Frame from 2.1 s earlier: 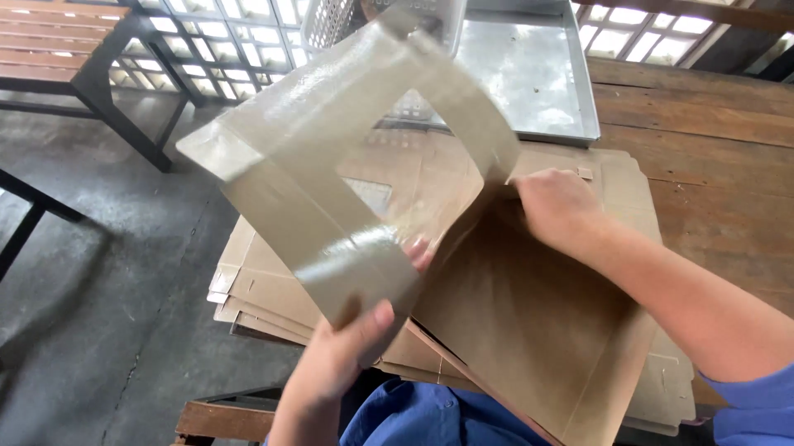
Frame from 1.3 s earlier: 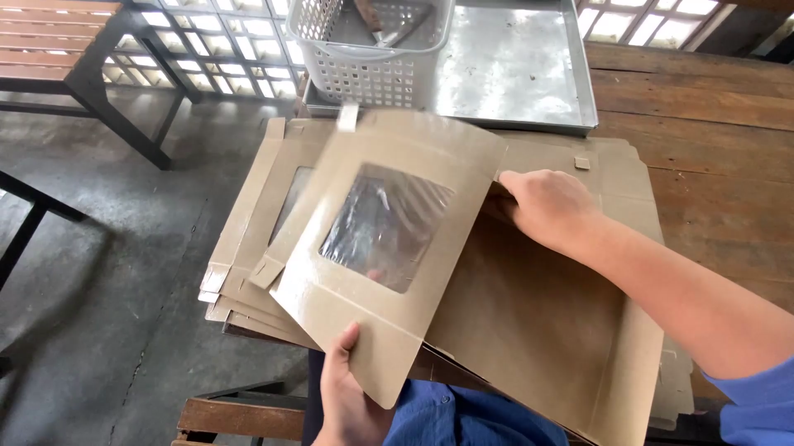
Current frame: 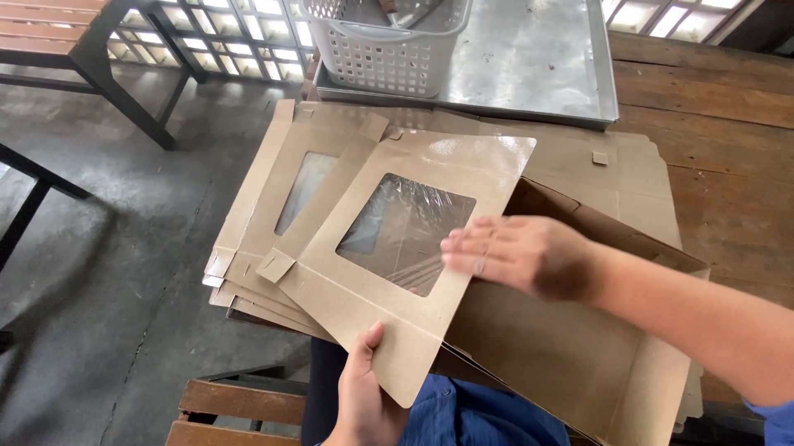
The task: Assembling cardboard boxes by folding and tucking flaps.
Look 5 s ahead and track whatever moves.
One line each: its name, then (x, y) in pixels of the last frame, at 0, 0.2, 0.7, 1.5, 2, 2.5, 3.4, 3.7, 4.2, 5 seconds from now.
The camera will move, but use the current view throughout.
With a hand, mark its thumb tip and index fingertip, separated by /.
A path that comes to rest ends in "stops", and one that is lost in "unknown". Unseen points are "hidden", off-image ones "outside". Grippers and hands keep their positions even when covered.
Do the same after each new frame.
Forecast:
brown cardboard box with window lid: (478, 266) (479, 268) (478, 267) (482, 268) (483, 267) (482, 271) (581, 251) (579, 254) (575, 248) (499, 224)
left hand: (380, 325)/(407, 297) (380, 326)/(404, 301) (381, 328)/(407, 299) (374, 327)/(396, 304) (375, 325)/(398, 294) (378, 329)/(403, 297) outside/(461, 419) (364, 176)/(356, 152) (380, 172)/(378, 165) (400, 10)/outside
right hand: (472, 263)/(445, 262) (498, 211)/(474, 211) (500, 246)/(458, 242) (492, 294)/(441, 285) (490, 297)/(440, 281) (543, 195)/(547, 146) (602, 162)/(580, 156) (591, 117)/(573, 101) (410, 163)/(417, 156) outside/(435, 8)

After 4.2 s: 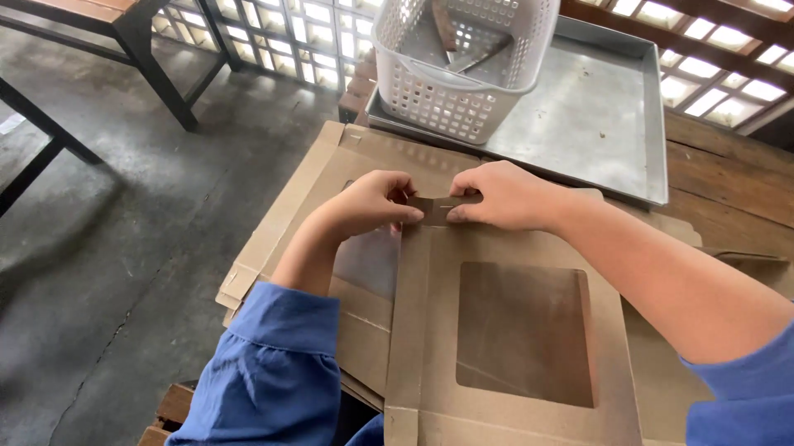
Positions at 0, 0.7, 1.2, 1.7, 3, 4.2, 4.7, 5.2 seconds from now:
brown cardboard box with window lid: (608, 334) (553, 313) (581, 222) (421, 199) (377, 242) (368, 243) (358, 250) (349, 249)
left hand: (419, 216)/(417, 207) (504, 88)/(556, 64) (602, 2)/(574, 26) (583, 29)/(588, 35) (562, 426)/(557, 380) (529, 320)/(545, 322) (571, 384)/(571, 371) (570, 383)/(573, 400)
right hand: (454, 216)/(460, 208) (546, 80)/(530, 85) unknown

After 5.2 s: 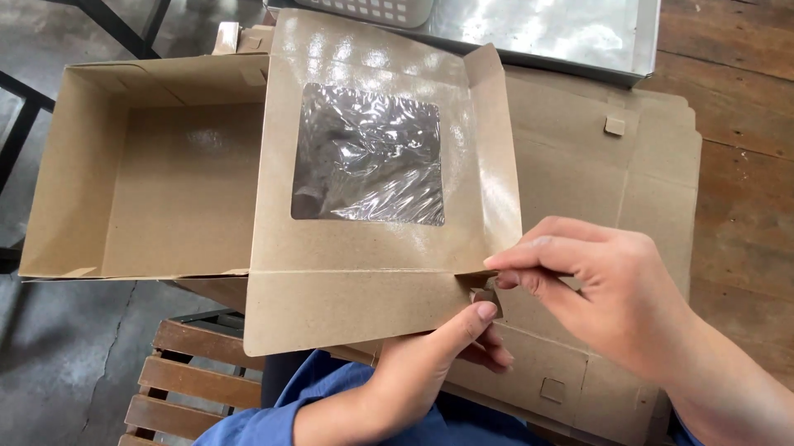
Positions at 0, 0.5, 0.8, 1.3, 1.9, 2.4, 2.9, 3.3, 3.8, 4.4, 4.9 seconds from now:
brown cardboard box with window lid: (263, 180) (262, 180) (260, 188) (265, 188) (263, 181) (270, 176) (273, 171) stops
left hand: (487, 305)/(495, 321) (472, 342)/(493, 334) (400, 389)/(378, 386) (316, 348)/(334, 308) (444, 287)/(453, 283) (453, 306)/(459, 314) (456, 319)/(455, 328) (464, 306)/(464, 307) (470, 302)/(468, 302) (465, 302)/(464, 300) (468, 299)/(464, 296)
right hand: (510, 273)/(489, 265) (528, 269)/(500, 258) (515, 273)/(494, 265) (528, 267)/(498, 260) (497, 285)/(482, 275) (482, 289)/(469, 290) (474, 295)/(463, 293) (472, 293)/(468, 294) (476, 285)/(472, 288) (480, 275)/(473, 285) (484, 276)/(471, 279)

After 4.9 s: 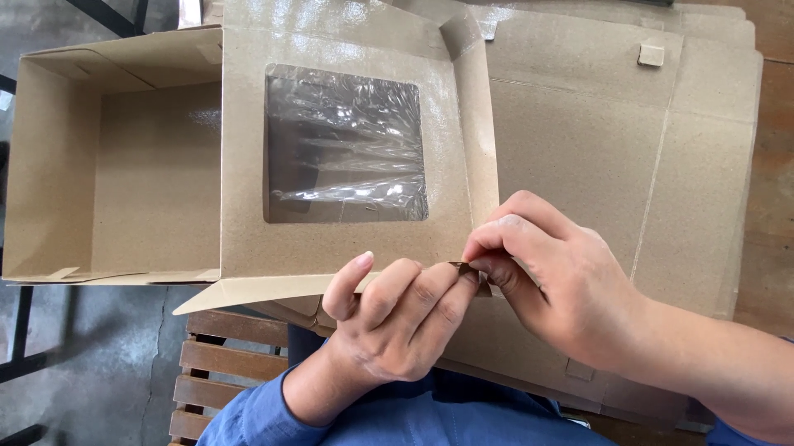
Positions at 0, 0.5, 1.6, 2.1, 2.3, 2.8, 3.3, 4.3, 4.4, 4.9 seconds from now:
left hand: (465, 283)/(463, 277) (461, 266)/(455, 275) (469, 303)/(459, 312) (462, 298)/(457, 308) (459, 299)/(454, 306) (459, 301)/(452, 312) (466, 291)/(456, 303) (411, 277)/(442, 278) (415, 275)/(441, 284) (409, 261)/(428, 284)
right hand: (486, 253)/(472, 257) (489, 258)/(467, 262) (479, 321)/(446, 270) (478, 314)/(447, 281) (474, 310)/(447, 281) (481, 315)/(446, 276) (485, 283)/(472, 278) (472, 288)/(466, 276) (474, 286)/(464, 278) (470, 268)/(465, 266)

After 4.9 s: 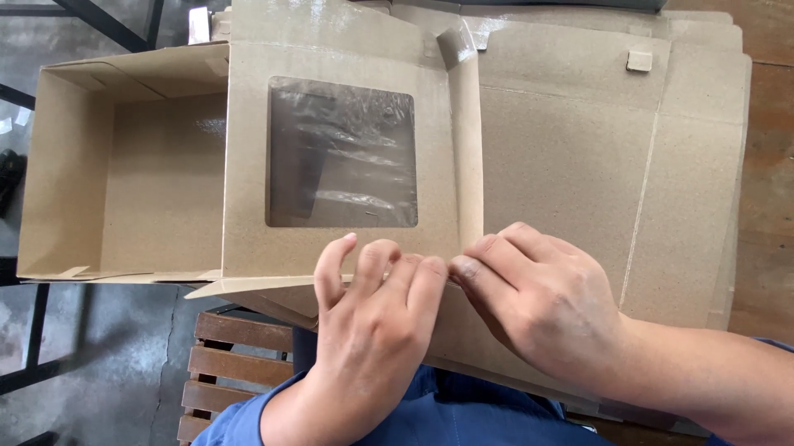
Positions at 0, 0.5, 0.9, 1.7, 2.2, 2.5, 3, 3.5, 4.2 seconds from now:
brown cardboard box with window lid: (236, 159) (223, 161) (227, 160) (237, 161) (233, 164) (228, 159) (260, 194) (285, 236) (440, 255)
left hand: (404, 258)/(423, 280) (433, 255)/(432, 273) (397, 260)/(411, 282) (377, 276)/(396, 296) (316, 287)/(308, 283) (229, 287)/(240, 276) (243, 382)/(248, 291) (110, 380)/(226, 322) (79, 354)/(259, 305)
right hand: (463, 264)/(459, 263) (470, 265)/(464, 251) (471, 249)/(471, 252) (467, 259)/(477, 272) (450, 275)/(479, 269) (465, 271)/(486, 268) (522, 370)/(514, 297) (547, 130)/(507, 123) (697, 53)/(595, 56)

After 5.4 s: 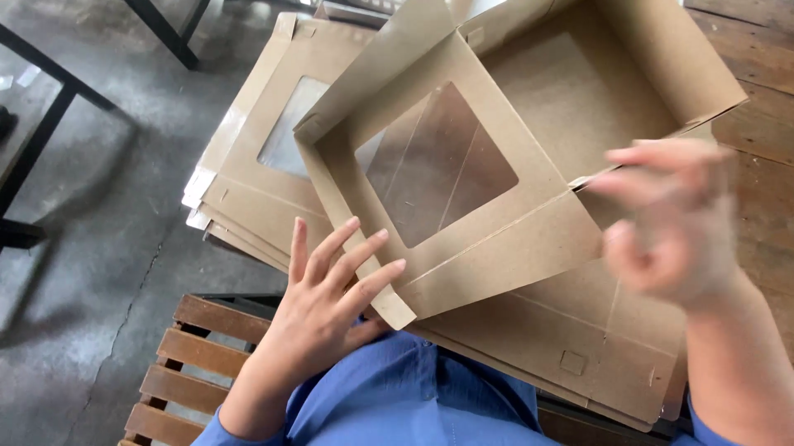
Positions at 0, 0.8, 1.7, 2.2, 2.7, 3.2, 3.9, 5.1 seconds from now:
brown cardboard box with window lid: (515, 124) (478, 126) (500, 112) (483, 116) (472, 117) (486, 117) (499, 103) (468, 135)
left hand: (384, 309)/(401, 268) (364, 273)/(364, 271) (346, 247)/(358, 239) (363, 243)/(372, 245) (361, 242)/(380, 237) (361, 246)/(380, 240) (364, 257)/(374, 241) (275, 263)/(284, 267)
right hand: (626, 218)/(592, 188) (457, 279)/(416, 261) (388, 247)/(387, 253) (369, 256)/(368, 261) (378, 255)/(370, 264) (375, 245)/(375, 256) (377, 241)/(376, 241) (507, 252)/(476, 253)

